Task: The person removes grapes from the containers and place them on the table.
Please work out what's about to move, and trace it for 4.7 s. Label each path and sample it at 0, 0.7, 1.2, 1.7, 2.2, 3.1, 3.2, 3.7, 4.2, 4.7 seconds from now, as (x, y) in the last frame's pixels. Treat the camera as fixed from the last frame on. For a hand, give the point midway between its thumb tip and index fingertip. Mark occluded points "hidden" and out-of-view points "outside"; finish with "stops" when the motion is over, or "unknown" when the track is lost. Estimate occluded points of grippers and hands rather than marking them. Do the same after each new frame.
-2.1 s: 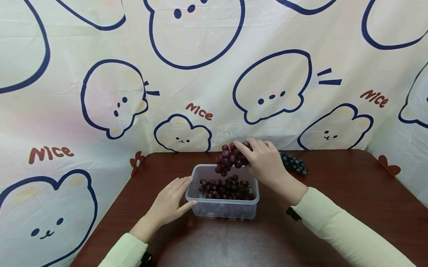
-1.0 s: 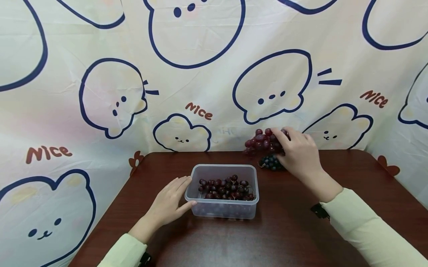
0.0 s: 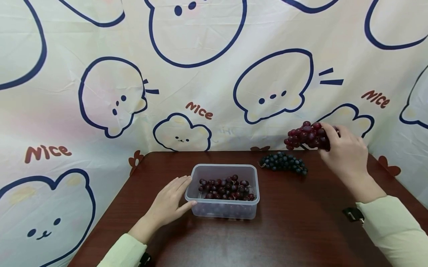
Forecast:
large bunch of red grapes: (314, 136) (333, 142) (337, 145) (342, 150) (343, 154) (339, 156) (339, 157) (340, 160) (341, 162) (340, 164)
right hand: (318, 135) (333, 140) (337, 146) (336, 149) (332, 153) (332, 159) (333, 160) (335, 164) (336, 167) (335, 169)

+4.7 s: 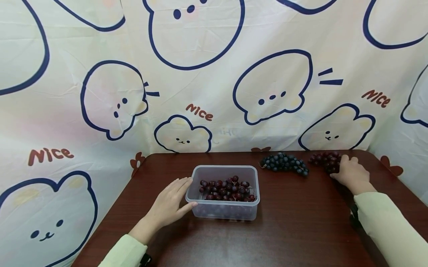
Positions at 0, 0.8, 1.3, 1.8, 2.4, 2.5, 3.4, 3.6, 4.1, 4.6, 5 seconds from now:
large bunch of red grapes: (334, 163) (331, 163) (325, 164) stops
right hand: (336, 169) (335, 167) (335, 164) (333, 158) (319, 148) (316, 147) (288, 148) (280, 149) (255, 154) (235, 161) (223, 168)

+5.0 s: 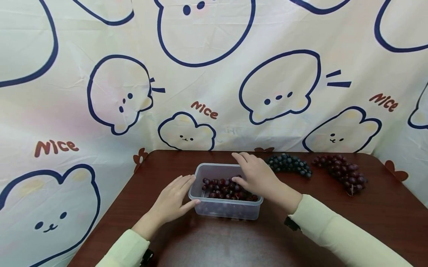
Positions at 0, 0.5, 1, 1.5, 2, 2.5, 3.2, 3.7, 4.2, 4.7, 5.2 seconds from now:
right hand: (228, 166) (220, 177) (220, 183) (221, 184) stops

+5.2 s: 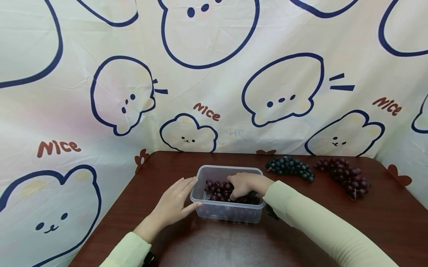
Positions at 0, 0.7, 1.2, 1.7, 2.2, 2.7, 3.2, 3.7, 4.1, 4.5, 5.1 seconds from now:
smaller bunch of dark red grapes: (225, 188) (225, 189) (225, 188) (225, 188) (225, 187) (225, 186) (224, 185) (227, 181) (227, 178) (229, 175) (232, 172)
right hand: (223, 188) (224, 189) (224, 189) (224, 188) (224, 187) (223, 187) (222, 188) (217, 181) (215, 176) (216, 172) (221, 167)

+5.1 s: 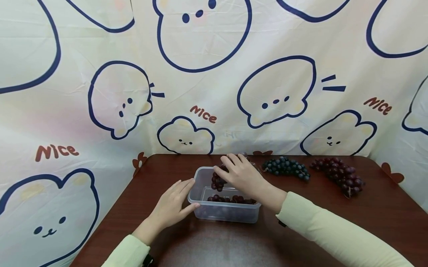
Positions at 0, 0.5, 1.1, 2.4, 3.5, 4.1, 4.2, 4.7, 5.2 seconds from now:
smaller bunch of dark red grapes: (229, 172) (231, 168) (237, 162) (261, 151) (286, 159) (287, 166) (287, 168) (284, 177) (281, 184)
right hand: (218, 168) (222, 165) (229, 157) (257, 145) (287, 151) (287, 160) (287, 162) (281, 169) (280, 175)

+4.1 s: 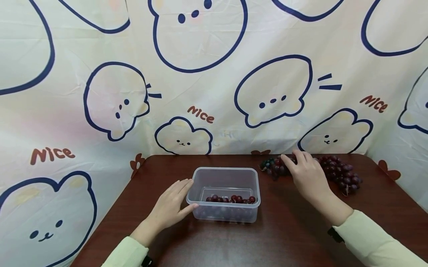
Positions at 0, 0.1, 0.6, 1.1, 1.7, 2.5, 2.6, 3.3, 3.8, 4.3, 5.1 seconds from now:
smaller bunch of dark red grapes: (284, 165) (284, 167) (282, 176) (279, 183) (278, 188) (278, 190) (278, 190) (278, 190) (277, 190) (272, 187) (272, 187)
right hand: (285, 159) (284, 161) (279, 169) (278, 174) (280, 181) (282, 190) (282, 190) (282, 190) (281, 190) (276, 194) (272, 188)

